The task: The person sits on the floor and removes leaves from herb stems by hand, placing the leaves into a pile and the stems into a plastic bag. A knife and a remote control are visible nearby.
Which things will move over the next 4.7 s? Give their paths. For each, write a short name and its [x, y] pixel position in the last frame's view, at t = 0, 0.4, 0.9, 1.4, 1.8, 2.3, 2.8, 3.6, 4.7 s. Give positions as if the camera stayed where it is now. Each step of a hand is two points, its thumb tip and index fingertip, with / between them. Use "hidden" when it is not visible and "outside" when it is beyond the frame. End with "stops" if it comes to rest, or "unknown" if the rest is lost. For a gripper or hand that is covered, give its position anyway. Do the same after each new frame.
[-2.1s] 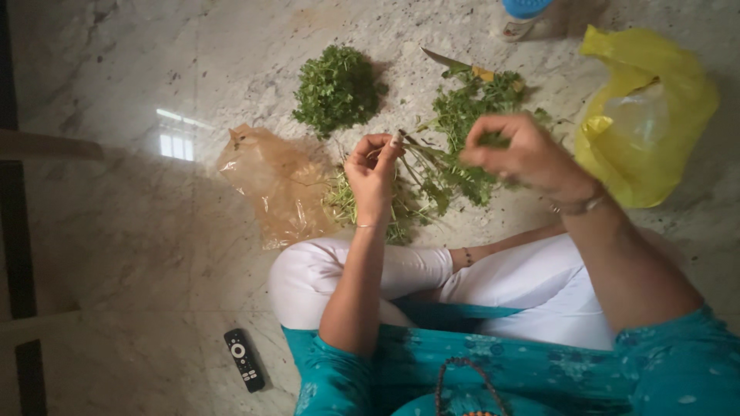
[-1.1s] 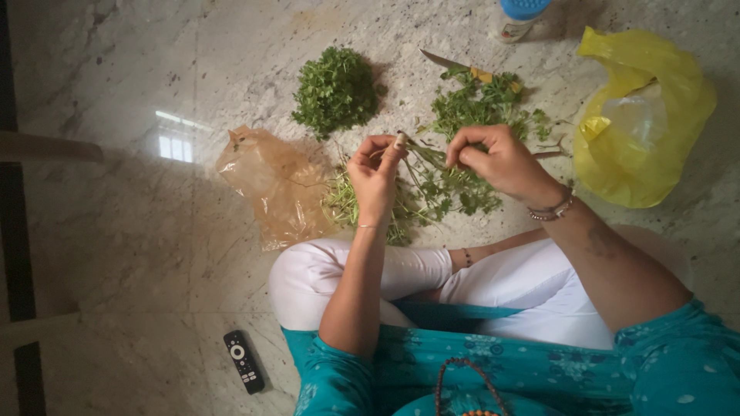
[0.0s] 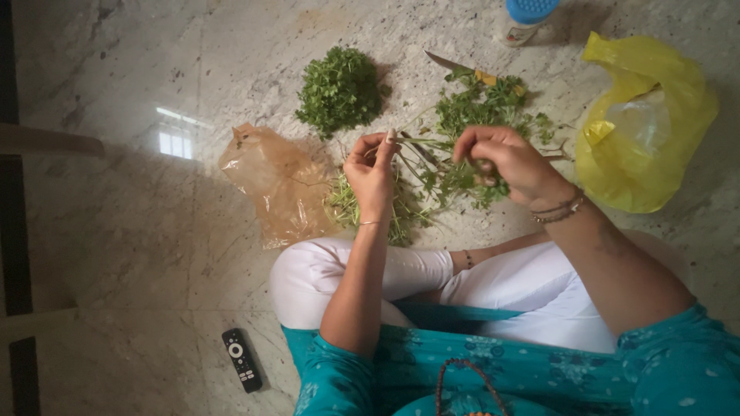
branching coriander sprig: [419, 150] [419, 152] [423, 150] [416, 145] [420, 147] [427, 160] [435, 167] [433, 173] [406, 153]
left hand: [389, 135]/[391, 138] [404, 139]/[403, 139] [409, 138]/[407, 136] [398, 135]/[398, 135] [401, 137]/[400, 136] [406, 141]/[406, 141] [419, 153]/[418, 153] [401, 147]/[404, 150] [376, 139]/[382, 136]
right hand: [470, 153]/[459, 157] [431, 172]/[429, 163] [455, 160]/[443, 162] [431, 193]/[437, 180] [442, 184]/[433, 177] [462, 161]/[451, 150] [458, 174]/[452, 165] [465, 135]/[478, 145] [487, 121]/[467, 123]

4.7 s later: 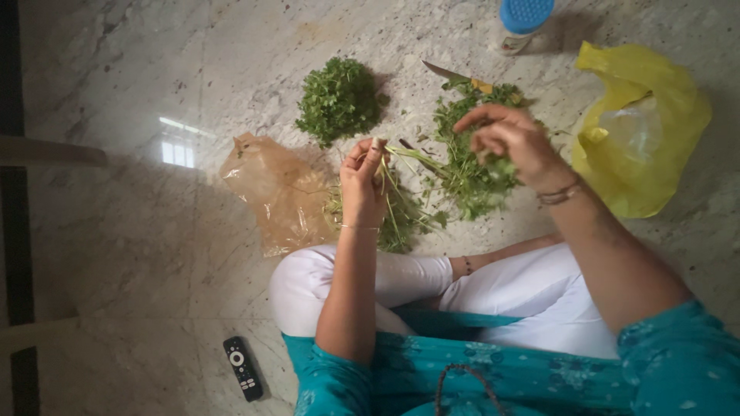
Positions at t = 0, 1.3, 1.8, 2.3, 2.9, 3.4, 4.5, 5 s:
branching coriander sprig: [405, 159] [405, 162] [392, 152] [390, 151] [389, 154] [379, 145] [430, 190] [429, 182]
left hand: [375, 147]/[381, 143] [378, 146]/[383, 147] [364, 142]/[370, 140] [363, 144]/[368, 143] [365, 142]/[366, 142] [355, 140]/[357, 143] [444, 174]/[445, 172] [434, 168]/[434, 166]
right hand: [484, 128]/[464, 131] [478, 145]/[463, 146] [468, 189]/[468, 180] [448, 183]/[455, 171] [473, 178]/[459, 185] [488, 142]/[471, 144] [467, 141]/[457, 135] [443, 179]/[442, 167]

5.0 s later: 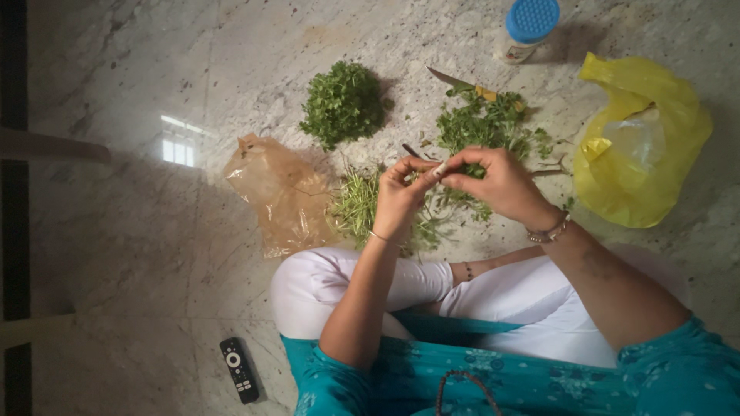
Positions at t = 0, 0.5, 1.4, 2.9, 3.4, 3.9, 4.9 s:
branching coriander sprig: [432, 185] [393, 190] hidden hidden hidden hidden hidden
left hand: [437, 171]/[437, 169] [392, 155]/[394, 162] [388, 164]/[384, 160] [417, 179]/[410, 191] [411, 164]/[404, 183] [370, 157]/[379, 160] [401, 183]/[390, 187]
right hand: [446, 182]/[445, 170] [470, 174]/[461, 173] [455, 219]/[445, 213] [458, 182]/[441, 182] [477, 150]/[463, 164] [453, 185]/[447, 199] [489, 138]/[483, 125]

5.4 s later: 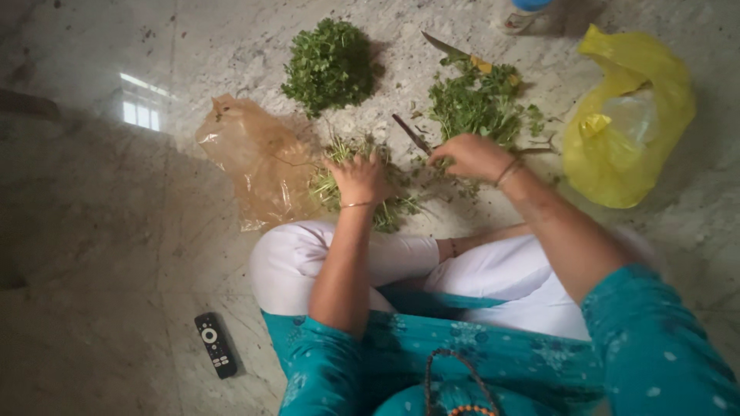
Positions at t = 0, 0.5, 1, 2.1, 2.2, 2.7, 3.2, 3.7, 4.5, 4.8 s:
long leafy herb stalk: hidden hidden hidden hidden hidden [477, 132] [621, 47] [538, 112] [525, 121] [488, 135]
left hand: [384, 181]/[370, 153] [395, 174]/[364, 132] [395, 160]/[367, 129] [437, 150]/[431, 131] [437, 153]/[418, 119] [452, 156]/[449, 152] [453, 181]/[454, 163] [502, 200]/[486, 204] [477, 165]/[452, 134] [475, 161]/[466, 151]
right hand: [442, 173]/[429, 166] [441, 155]/[440, 150] [465, 131]/[463, 120] [453, 137]/[445, 129] [463, 119]/[461, 114] [478, 122]/[476, 115] [640, 30]/[615, 49] [647, 49]/[610, 78] [569, 82]/[550, 99] [515, 96]/[496, 116]

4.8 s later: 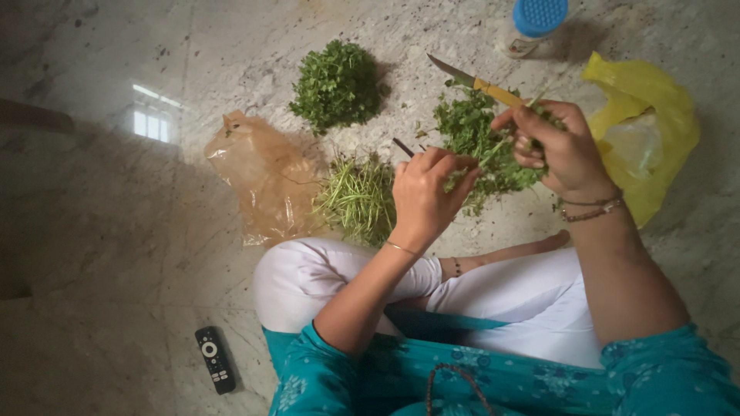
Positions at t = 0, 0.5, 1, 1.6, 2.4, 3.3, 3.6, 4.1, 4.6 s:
long leafy herb stalk: [495, 148] [448, 126] [427, 121] hidden hidden hidden hidden hidden hidden
coriander sprig with root: hidden hidden hidden hidden [532, 124] [427, 151] [419, 148] [427, 160] [417, 172]
left hand: [481, 172]/[473, 163] [444, 154]/[449, 151] [425, 149]/[427, 144] [349, 192]/[333, 186] [445, 184]/[441, 174] [436, 146]/[447, 143] [429, 149]/[444, 149] [424, 148]/[434, 150] [412, 151]/[416, 162]
right hand: [522, 111]/[503, 130] [515, 105]/[489, 111] [502, 126]/[492, 124] [482, 179]/[467, 178] [531, 127]/[532, 117] [449, 170]/[457, 159] [463, 167]/[460, 143] [462, 158]/[455, 158] [460, 163]/[454, 145]

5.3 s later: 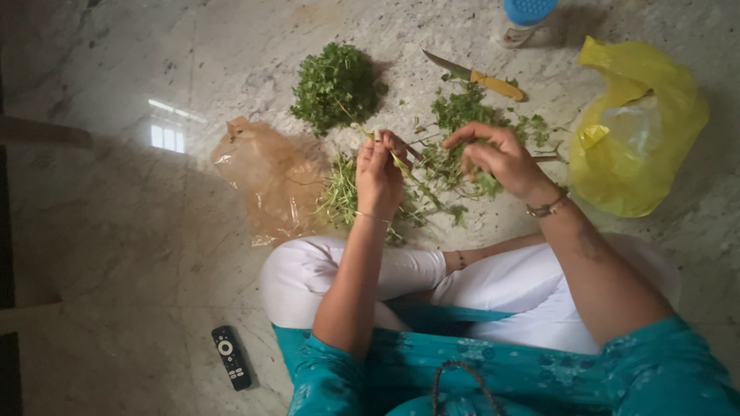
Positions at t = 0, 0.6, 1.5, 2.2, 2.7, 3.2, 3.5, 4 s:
coriander sprig with root: [399, 164] [414, 168] [416, 171] [363, 147] [356, 147] [341, 142] [334, 157] hidden
left hand: [381, 141]/[387, 145] [416, 153]/[414, 152] [429, 180]/[410, 161] [380, 138]/[361, 145] [382, 139]/[358, 144] [363, 134]/[350, 136] [350, 171]/[341, 160] [368, 182]/[340, 166]
right hand: [471, 151]/[450, 149] [441, 178]/[435, 172] [447, 183]/[439, 181] [441, 178]/[435, 192] [453, 165]/[435, 171] [490, 139]/[466, 145] [479, 125]/[471, 112] [449, 143]/[448, 140]

